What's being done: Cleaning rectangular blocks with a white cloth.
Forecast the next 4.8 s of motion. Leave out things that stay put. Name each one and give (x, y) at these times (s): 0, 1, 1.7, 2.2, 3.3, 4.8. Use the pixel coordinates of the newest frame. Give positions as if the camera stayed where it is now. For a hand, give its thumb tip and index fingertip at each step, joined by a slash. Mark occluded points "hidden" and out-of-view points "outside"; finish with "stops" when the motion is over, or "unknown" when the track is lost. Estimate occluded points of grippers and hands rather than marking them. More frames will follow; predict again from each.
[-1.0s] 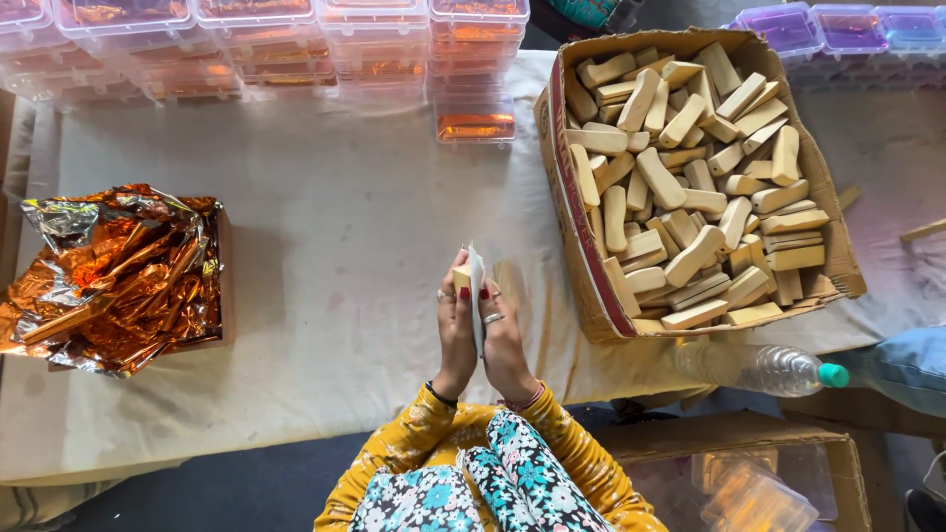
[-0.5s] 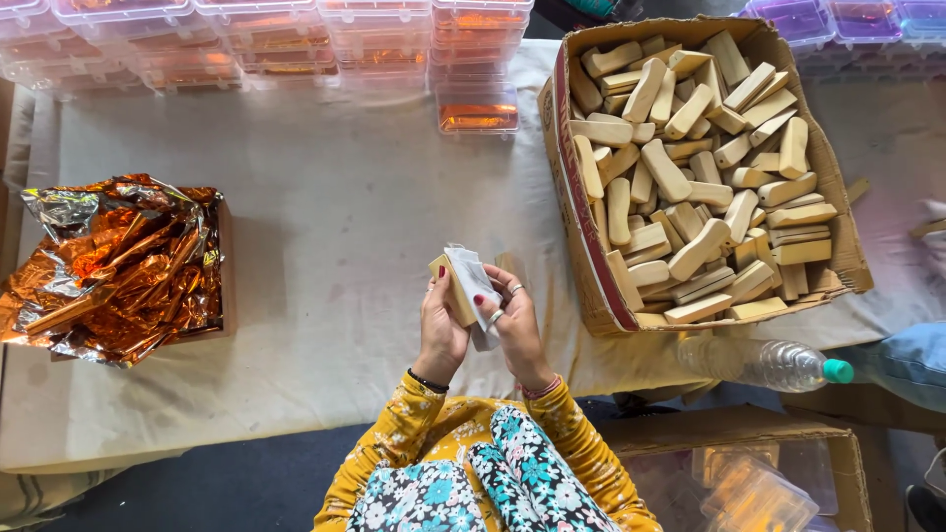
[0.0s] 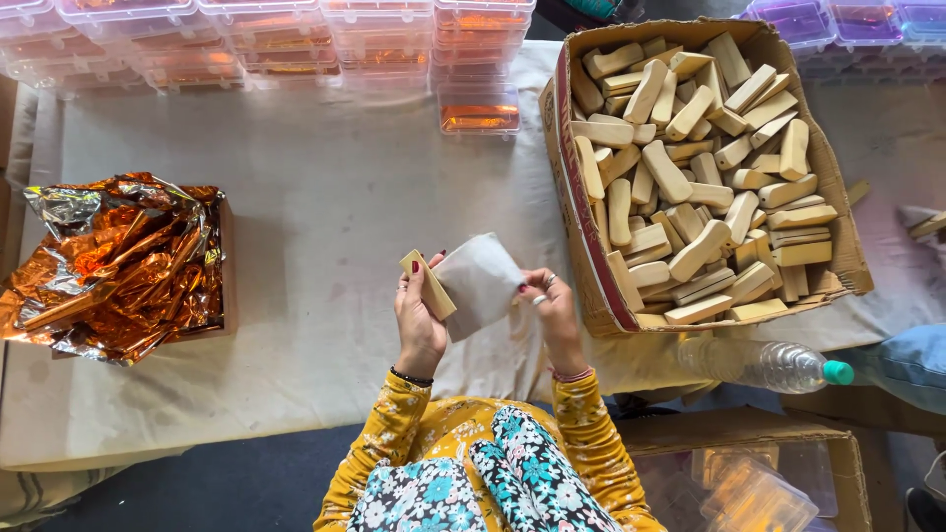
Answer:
white cloth: (479, 284) (448, 287) (487, 277) (476, 284) (474, 292) (484, 272)
pale yellow rectangular block: (429, 285) hidden hidden hidden (465, 272) hidden
left hand: (413, 265)/(418, 260) (432, 277)/(443, 248) (481, 295)/(473, 257) (498, 323)/(472, 263) (462, 302)/(456, 258) (471, 307)/(470, 270)
right hand: (524, 288)/(519, 281) (473, 309)/(462, 299) (501, 288)/(491, 278) (495, 290)/(473, 277) (478, 289)/(455, 281) (504, 272)/(507, 239)

